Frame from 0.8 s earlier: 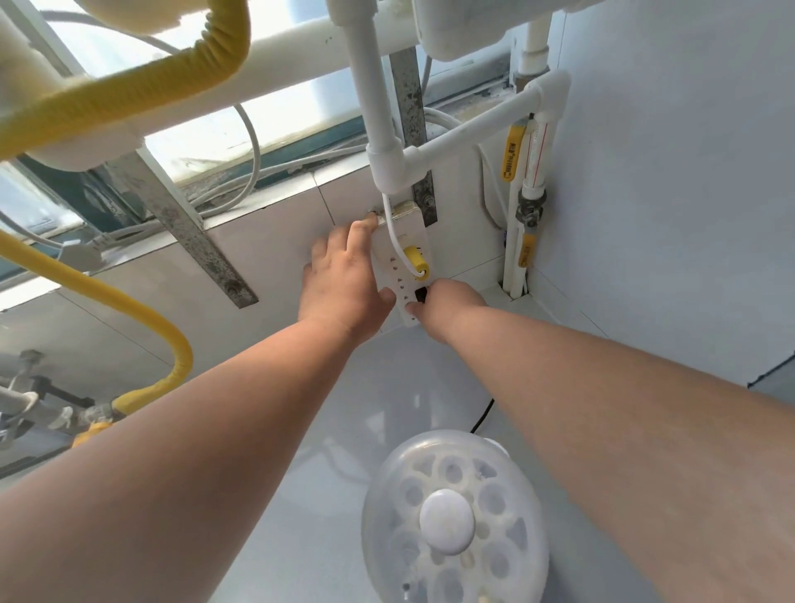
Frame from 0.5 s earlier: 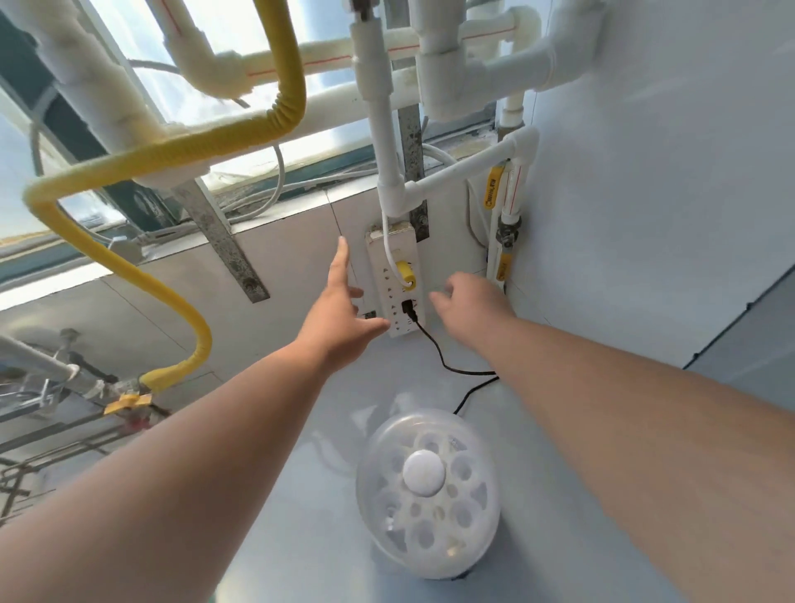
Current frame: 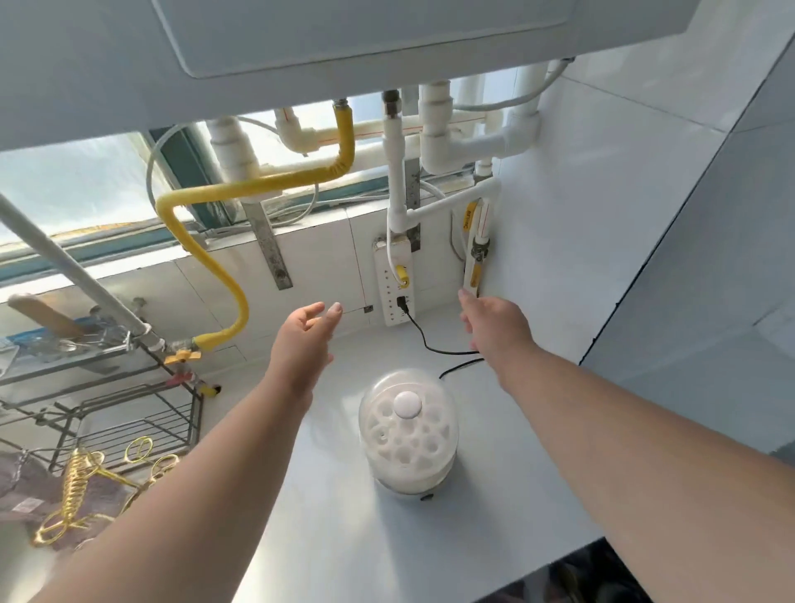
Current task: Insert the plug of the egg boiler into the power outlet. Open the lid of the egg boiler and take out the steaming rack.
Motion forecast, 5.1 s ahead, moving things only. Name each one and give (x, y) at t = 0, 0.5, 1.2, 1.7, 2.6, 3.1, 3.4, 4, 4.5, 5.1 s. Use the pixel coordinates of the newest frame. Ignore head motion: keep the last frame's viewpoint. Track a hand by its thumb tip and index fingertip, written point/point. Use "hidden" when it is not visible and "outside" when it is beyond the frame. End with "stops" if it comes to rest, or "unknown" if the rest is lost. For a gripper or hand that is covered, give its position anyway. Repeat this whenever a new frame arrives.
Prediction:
clear domed egg boiler lid: (407, 420) (407, 420) (402, 406) (334, 356) (320, 370) (378, 401) (405, 423) (414, 434) stops
white egg steaming rack: (409, 438) (409, 438) (409, 438) (409, 438) (416, 416) (478, 324) (488, 334) (495, 341) (492, 345) (479, 337)
left hand: (334, 305)/(325, 306) (420, 427)/(372, 359) (428, 448)/(365, 349) (361, 383)/(291, 314) (347, 393)/(278, 330) (405, 435)/(340, 360) (430, 461)/(372, 375) (438, 471)/(379, 391) (435, 472)/(380, 388) (427, 448)/(369, 377)
right hand: (461, 291)/(469, 328) (497, 331)/(481, 351) (502, 361)/(485, 377) (468, 384)/(468, 400) (436, 370)/(444, 375) (509, 286)/(512, 292) (522, 297)/(523, 304) (529, 302)/(531, 308) (524, 306)/(529, 311) (513, 298)/(518, 305)

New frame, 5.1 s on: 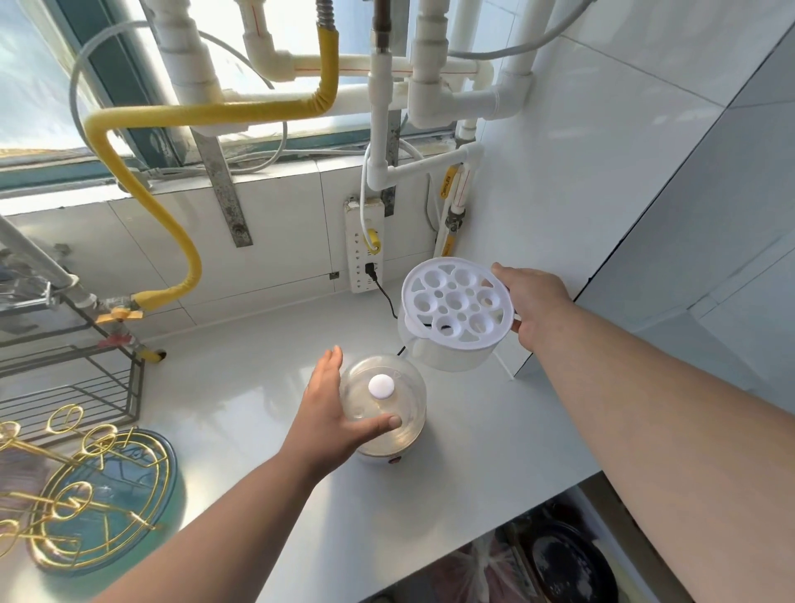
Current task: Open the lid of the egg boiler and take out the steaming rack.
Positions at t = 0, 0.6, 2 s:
white egg steaming rack: (456, 306) (284, 321) (227, 458)
left hand: (400, 416)/(337, 344) (170, 332)/(234, 334) (166, 446)/(214, 441)
right hand: (490, 268)/(494, 276) (341, 283)/(343, 294) (294, 392)/(287, 430)

